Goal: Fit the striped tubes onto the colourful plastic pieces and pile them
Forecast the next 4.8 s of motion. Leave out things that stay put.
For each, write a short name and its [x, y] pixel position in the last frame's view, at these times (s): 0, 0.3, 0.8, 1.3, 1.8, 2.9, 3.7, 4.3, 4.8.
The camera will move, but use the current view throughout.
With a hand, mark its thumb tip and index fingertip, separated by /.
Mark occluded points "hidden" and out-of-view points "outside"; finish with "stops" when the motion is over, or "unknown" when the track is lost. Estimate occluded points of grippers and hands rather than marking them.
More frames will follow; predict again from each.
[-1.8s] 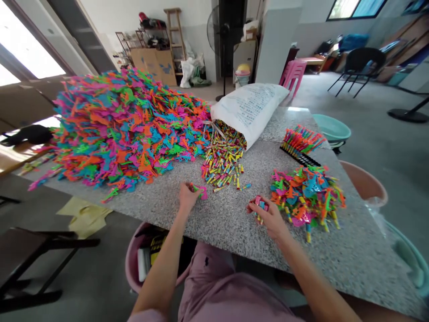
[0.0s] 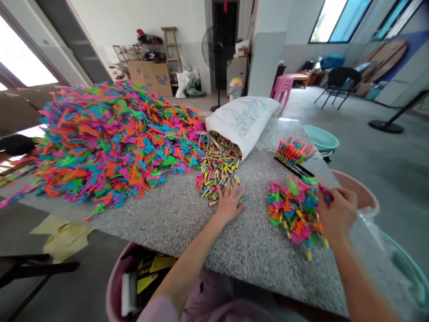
bunch of striped tubes: [326, 195] [260, 220] [245, 221] [242, 225] [245, 224] [242, 219] [272, 266] [254, 258] [273, 229]
bunch of green and orange plastic pieces: hidden hidden hidden hidden hidden [167, 207] [235, 255] [227, 243] hidden
left hand: [244, 202]/[242, 189] [231, 191]/[233, 185] [143, 149]/[126, 149] [172, 172]/[164, 168] [119, 196]/[103, 196] [172, 206]/[171, 202] [247, 269]/[237, 243] [240, 244]/[237, 245] [197, 201]/[189, 198]
right hand: [320, 191]/[324, 191] [257, 219]/[254, 216] [241, 221]/[240, 219] [238, 226]/[241, 221] [240, 227]/[243, 221] [240, 222]/[239, 221] [259, 265]/[252, 252] [247, 257]/[239, 243] [271, 226]/[269, 219]

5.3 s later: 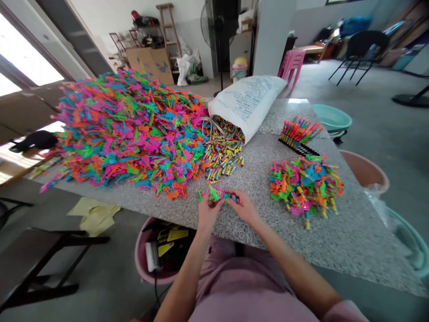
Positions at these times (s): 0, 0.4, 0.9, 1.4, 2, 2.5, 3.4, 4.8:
bunch of striped tubes: [233, 198] [256, 204] [267, 210] [268, 213] [268, 210] [252, 208] [258, 209] [246, 199]
bunch of green and pink plastic pieces: [214, 195] [228, 203] [239, 209] [238, 210] hidden hidden hidden hidden
blue plastic piece: hidden hidden [236, 194] [236, 194] [229, 195] [234, 201] [237, 207] [272, 201]
green plastic piece: [200, 197] [200, 197] [200, 197] [200, 197] [200, 197] [200, 197] [200, 197] [241, 210]
left hand: [226, 199]/[221, 192] [241, 209]/[235, 201] [245, 206]/[244, 208] [247, 208]/[246, 211] [228, 201]/[224, 198] [235, 200]/[233, 201] [239, 207]/[236, 207] [247, 212]/[241, 201]
right hand: [227, 199]/[225, 195] [241, 205]/[243, 202] [256, 208]/[252, 203] [254, 213]/[256, 212] [266, 209]/[263, 206] [242, 207]/[239, 202] [249, 207]/[243, 204] [242, 202]/[242, 197]

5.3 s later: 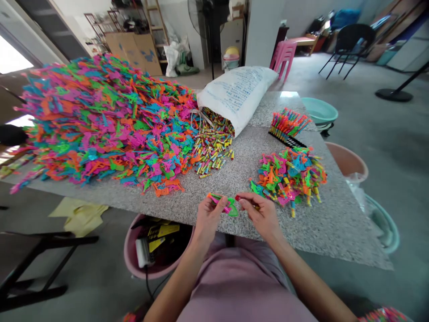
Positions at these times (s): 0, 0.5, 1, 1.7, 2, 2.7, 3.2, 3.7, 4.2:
bunch of yellow striped tubes: hidden hidden hidden hidden [218, 177] [223, 161] [217, 178] [227, 175] [218, 177]
green plastic piece: [230, 207] [227, 208] [245, 198] hidden hidden hidden hidden hidden hidden
left hand: [227, 198]/[226, 203] [228, 200]/[225, 205] [203, 179]/[200, 177] [212, 185]/[214, 181] [204, 187]/[208, 185] [214, 171]/[213, 171] [210, 173]/[210, 171] [214, 182]/[210, 180] [211, 190]/[211, 189]
right hand: [240, 201]/[236, 197] [236, 207]/[232, 204] [253, 191]/[249, 183] [223, 173]/[226, 169] [217, 179]/[215, 174] [221, 164]/[224, 164] [218, 175]/[216, 175] [225, 176]/[225, 180] [215, 177]/[215, 176]

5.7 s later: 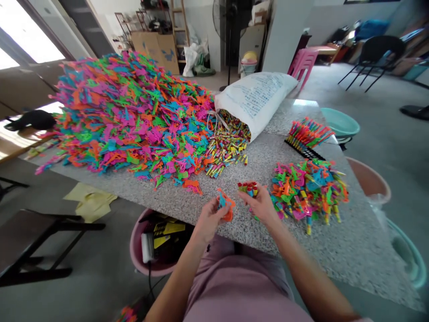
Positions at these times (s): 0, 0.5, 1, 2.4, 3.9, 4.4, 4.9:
bunch of yellow striped tubes: [248, 189] [255, 205] [254, 207] [249, 206] [254, 205] [243, 208] [251, 200]
bunch of pink and blue plastic pieces: hidden hidden hidden hidden hidden [185, 166] [228, 199]
left hand: [230, 206]/[228, 201] [233, 203]/[233, 200] [233, 203]/[232, 200] [228, 206]/[226, 205] [202, 178]/[202, 175] [202, 172]/[192, 163] [231, 199]/[229, 193]
right hand: [238, 193]/[241, 190] [245, 208]/[242, 199] [246, 208]/[242, 200] [239, 205]/[236, 202] [247, 204]/[248, 200] [235, 207]/[236, 207] [239, 201]/[240, 198]

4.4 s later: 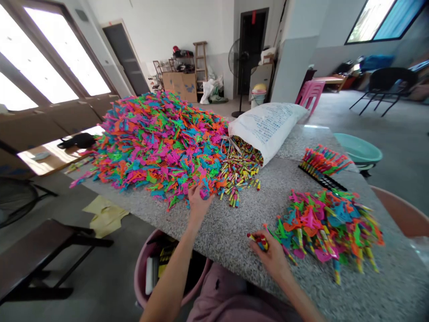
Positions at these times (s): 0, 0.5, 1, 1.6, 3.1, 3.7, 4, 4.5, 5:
bunch of yellow striped tubes: [259, 241] [268, 234] [284, 246] [289, 247] [268, 226] [285, 244] [287, 253] [331, 238] [253, 220]
bunch of pink and blue plastic pieces: [200, 189] [244, 230] [252, 235] [255, 234] hidden hidden hidden hidden hidden
bunch of green and pink plastic pieces: hidden hidden hidden hidden [239, 225] [256, 245] [258, 245] [276, 241] hidden
bunch of orange and blue plastic pieces: hidden hidden hidden hidden hidden hidden hidden [207, 190] [218, 209]
left hand: [216, 196]/[207, 186] [247, 230]/[245, 222] [256, 235]/[254, 234] [262, 238]/[258, 238] [247, 230]/[246, 224] [269, 250]/[269, 253] [275, 249]/[273, 250] [214, 192]/[204, 186] [221, 215]/[223, 202]
right hand: [251, 239]/[251, 238] [256, 234]/[256, 230] [272, 243]/[269, 234] [277, 244]/[275, 236] [261, 230]/[260, 224] [277, 244]/[270, 239] [285, 253]/[271, 242] [327, 235]/[322, 220] [245, 221]/[243, 220]

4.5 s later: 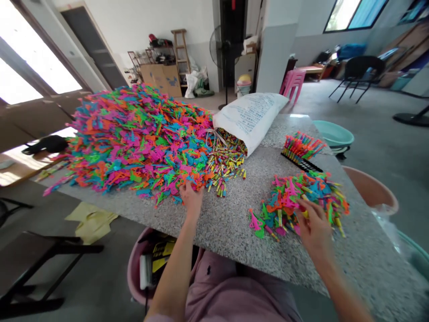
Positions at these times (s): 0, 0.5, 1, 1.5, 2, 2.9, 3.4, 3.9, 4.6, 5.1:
bunch of yellow striped tubes: [303, 215] [236, 207] [232, 210] [255, 216] [258, 220] [272, 224] hidden hidden hidden hidden
bunch of orange and blue plastic pieces: [192, 184] [204, 201] [214, 208] [233, 222] [238, 223] [257, 226] hidden hidden hidden hidden
left hand: [199, 185]/[189, 180] [208, 207]/[209, 194] [216, 206]/[217, 205] [241, 224]/[241, 225] [245, 225]/[245, 224] [260, 220]/[259, 218] [307, 227]/[286, 194] [227, 214]/[223, 200] [224, 184]/[220, 184] [219, 195]/[216, 194]
right hand: [299, 212]/[296, 200] [228, 209]/[227, 208] [225, 207]/[228, 210] [245, 218]/[241, 212] [252, 221]/[247, 214] [274, 221]/[264, 214] [321, 202]/[321, 189] [247, 201]/[243, 194] [230, 208]/[227, 207] [236, 194]/[239, 190]

